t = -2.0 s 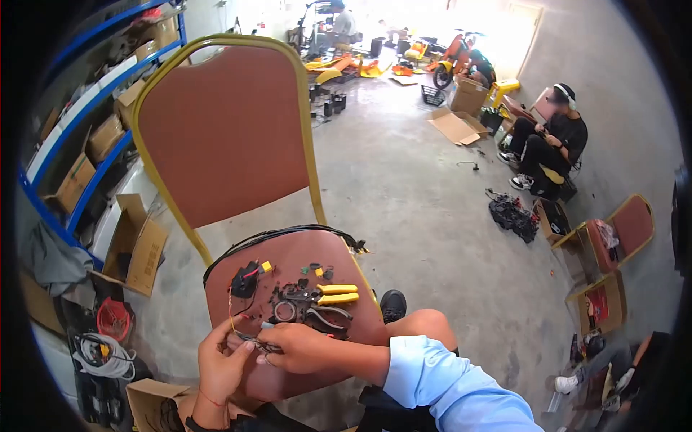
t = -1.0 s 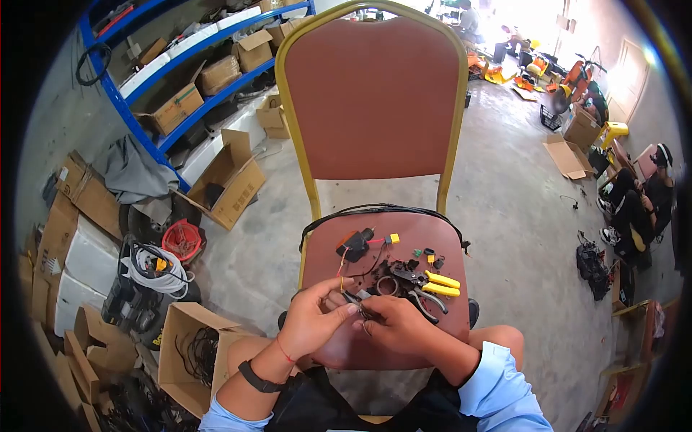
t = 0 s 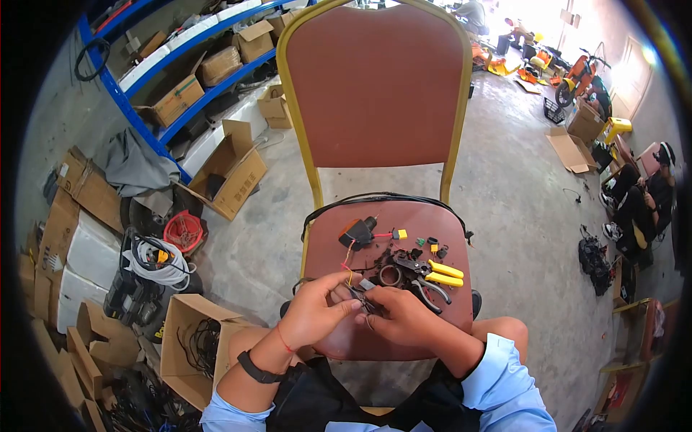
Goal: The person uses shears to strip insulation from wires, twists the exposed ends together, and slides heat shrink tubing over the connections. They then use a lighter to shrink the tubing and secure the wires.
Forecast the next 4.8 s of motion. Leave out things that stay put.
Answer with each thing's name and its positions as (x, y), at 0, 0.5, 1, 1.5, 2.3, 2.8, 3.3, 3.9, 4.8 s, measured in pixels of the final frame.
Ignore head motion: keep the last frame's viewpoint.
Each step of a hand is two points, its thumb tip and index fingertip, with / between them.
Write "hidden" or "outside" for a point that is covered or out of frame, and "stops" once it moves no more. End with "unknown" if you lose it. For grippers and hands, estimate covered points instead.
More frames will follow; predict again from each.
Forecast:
small shears with red and black handles: (371, 306) (370, 305) (371, 306) (383, 296) (380, 292) (377, 292) (373, 287) stops
left hand: (354, 302)/(359, 278) (354, 302)/(356, 280) (354, 305)/(357, 280) (356, 295)/(357, 274) (340, 280)/(352, 274) stops
right hand: (361, 320)/(366, 305) (362, 320)/(368, 304) (362, 320)/(369, 305) (379, 304)/(377, 289) (379, 309)/(380, 286) (378, 308)/(378, 282) (390, 299)/(388, 272) stops

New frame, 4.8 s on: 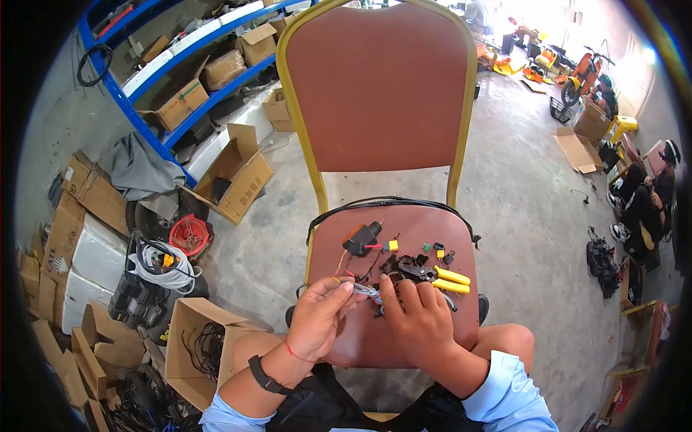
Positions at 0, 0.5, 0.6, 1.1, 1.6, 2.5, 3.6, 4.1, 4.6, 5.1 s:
small shears with red and black handles: (375, 295) (374, 295) (376, 295) (378, 302) (375, 299) (383, 294) (384, 291) (384, 301) (370, 306) (368, 309)
left hand: (346, 285)/(351, 283) (341, 284)/(346, 281) (341, 283)/(347, 281) (363, 298)/(359, 276) (356, 290)/(351, 269) (363, 309)/(365, 283) (374, 311)/(374, 292) (329, 286)/(344, 282) (333, 289)/(347, 282) (338, 292)/(348, 285)
right hand: (396, 307)/(391, 280) (394, 307)/(388, 279) (393, 306)/(390, 280) (382, 317)/(383, 294) (374, 315)/(379, 286) (370, 298)/(372, 282) (382, 306)/(385, 282) (379, 314)/(387, 284) (369, 332)/(376, 302) (362, 339)/(369, 307)

